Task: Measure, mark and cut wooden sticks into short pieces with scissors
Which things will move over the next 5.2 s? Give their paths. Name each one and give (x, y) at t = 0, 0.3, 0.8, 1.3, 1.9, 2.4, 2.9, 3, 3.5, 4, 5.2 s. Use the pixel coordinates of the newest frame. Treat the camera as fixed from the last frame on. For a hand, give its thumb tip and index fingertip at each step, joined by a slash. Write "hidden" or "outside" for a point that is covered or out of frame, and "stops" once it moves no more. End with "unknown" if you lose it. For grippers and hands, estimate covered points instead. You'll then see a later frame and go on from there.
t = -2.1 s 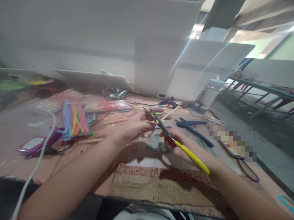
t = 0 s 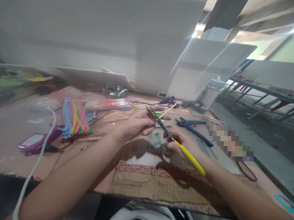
scissors with red and yellow handles: (170, 136) (169, 135) (174, 132) (171, 131) (170, 133) (171, 132) (172, 123) (174, 122) (163, 144) (159, 143) (159, 143)
thin wooden stick: (158, 118) (161, 119) (167, 116) (166, 117) (161, 116) (164, 120) (148, 116) (148, 115) (151, 111) (161, 117) hidden
left hand: (156, 125)/(165, 109) (161, 125)/(168, 107) (161, 119)/(160, 126) (158, 121)/(162, 124) (156, 119)/(157, 123) (155, 125)/(154, 127) (147, 114)/(149, 119) (143, 112)/(147, 115) (152, 110)/(155, 112) (161, 121)/(164, 122) (141, 102)/(141, 103)
right hand: (163, 144)/(161, 138) (168, 145)/(162, 139) (169, 141)/(164, 133) (172, 142)/(163, 133) (165, 136)/(165, 137) (165, 138)/(165, 133) (166, 122)/(167, 127) (168, 125)/(170, 127) (168, 149)/(159, 138) (163, 120)/(159, 115) (160, 127)/(163, 135)

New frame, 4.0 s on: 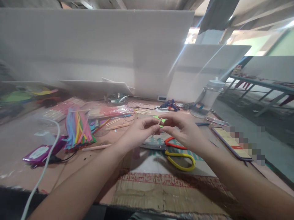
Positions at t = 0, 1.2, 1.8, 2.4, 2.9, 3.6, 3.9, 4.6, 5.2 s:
left hand: (161, 127)/(163, 128) (142, 107)/(141, 108) (141, 112)/(139, 111) (141, 112)/(139, 111) (142, 111)/(142, 112) (143, 113)/(140, 112) (142, 110)/(140, 112) (139, 109)/(141, 109) (142, 105)/(142, 105)
right hand: (162, 125)/(158, 121) (161, 132)/(165, 140) (159, 137)/(164, 145) stops

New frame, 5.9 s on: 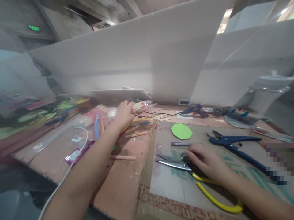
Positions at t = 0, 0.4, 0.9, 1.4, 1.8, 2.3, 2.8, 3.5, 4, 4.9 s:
plastic pack of wooden sticks: (131, 109) (165, 132) (167, 149) (170, 152) (163, 142) (134, 123) (129, 119) stops
wooden stick in red-printed wrapper: hidden hidden hidden hidden (198, 150) (204, 126) (185, 136) (179, 144) (171, 136) (177, 139)
left hand: (133, 113)/(135, 107) (160, 137)/(170, 124) (162, 149)/(174, 139) (164, 151)/(176, 139) (158, 146)/(169, 135) (130, 122)/(134, 117) (149, 126)/(149, 123) (193, 150)/(195, 156) (145, 113)/(146, 117) unknown
right hand: (186, 151)/(190, 160) (206, 142)/(204, 141) (204, 162)/(199, 160) (218, 160)/(212, 161) (228, 155)/(222, 153) (243, 141)/(236, 136) (221, 153)/(211, 143) (199, 168)/(195, 175) (202, 163)/(196, 166) (200, 147)/(198, 149)

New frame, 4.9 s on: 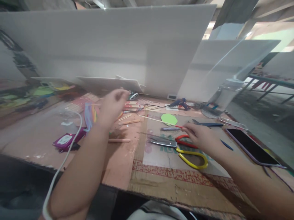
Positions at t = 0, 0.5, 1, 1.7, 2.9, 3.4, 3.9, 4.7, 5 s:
blue cutting pliers: (205, 126) (205, 126) (205, 126) (205, 126) (205, 128) (203, 129) (208, 123) (196, 138) (196, 136)
wooden stick in red-printed wrapper: (165, 123) (163, 110) hidden hidden hidden hidden hidden hidden hidden
thin wooden stick: hidden hidden (149, 119) (180, 127) (164, 112) (170, 117) (172, 122) (171, 135) (172, 135)
right hand: (183, 127)/(181, 130) (175, 112)/(172, 114) unknown

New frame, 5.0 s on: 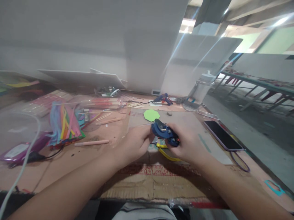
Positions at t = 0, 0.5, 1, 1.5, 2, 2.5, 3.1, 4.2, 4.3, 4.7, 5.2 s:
blue cutting pliers: (166, 133) (170, 128) (181, 121) (186, 123) stops
thin wooden stick: (149, 132) (154, 126) (136, 112) (134, 112) (136, 109) (140, 113) (145, 133) (146, 119) (150, 121) (156, 122) (163, 136)
left hand: (150, 136)/(153, 141) (152, 128)/(156, 132) (142, 112)/(139, 119) (140, 114)/(129, 122) (138, 112)/(136, 118) (141, 109)/(145, 117) (157, 131)/(152, 140) (140, 104)/(135, 109) (144, 108)/(139, 112) (144, 124)/(144, 127) (139, 139)/(147, 140)
right hand: (167, 140)/(163, 128) (167, 132)/(167, 124) (177, 124)/(180, 117) (153, 128)/(150, 129) (148, 124)/(147, 127) (166, 141)/(165, 145) (157, 134)/(159, 139) (159, 131)/(155, 125) (158, 133)/(153, 127) (169, 125)/(164, 126) (173, 132)/(168, 135)

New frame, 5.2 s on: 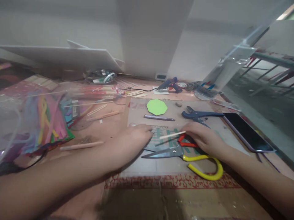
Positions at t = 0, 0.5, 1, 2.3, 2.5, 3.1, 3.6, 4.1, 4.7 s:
scissors with red and yellow handles: (182, 154) (182, 154) (182, 154) (182, 154) (182, 154) (182, 154) (186, 154) (186, 151) (197, 143)
thin wooden stick: (173, 134) (158, 129) (157, 127) (159, 126) (160, 124) (170, 112) (166, 116) (163, 121) (174, 133)
left hand: (142, 139)/(152, 139) (142, 149)/(153, 140) (145, 149)/(154, 139) (146, 147)/(153, 141) (147, 137)/(152, 133) (165, 117)/(165, 106) (168, 119)/(175, 124) (168, 125)/(176, 125) (171, 136)/(179, 138)
right hand: (186, 131)/(179, 133) (171, 125)/(163, 123) (176, 125)/(166, 126) (173, 127)/(169, 127) (173, 125)/(171, 127) (179, 123)/(179, 124) (199, 160)/(181, 143) (190, 151)/(179, 144) (186, 157)/(191, 135)

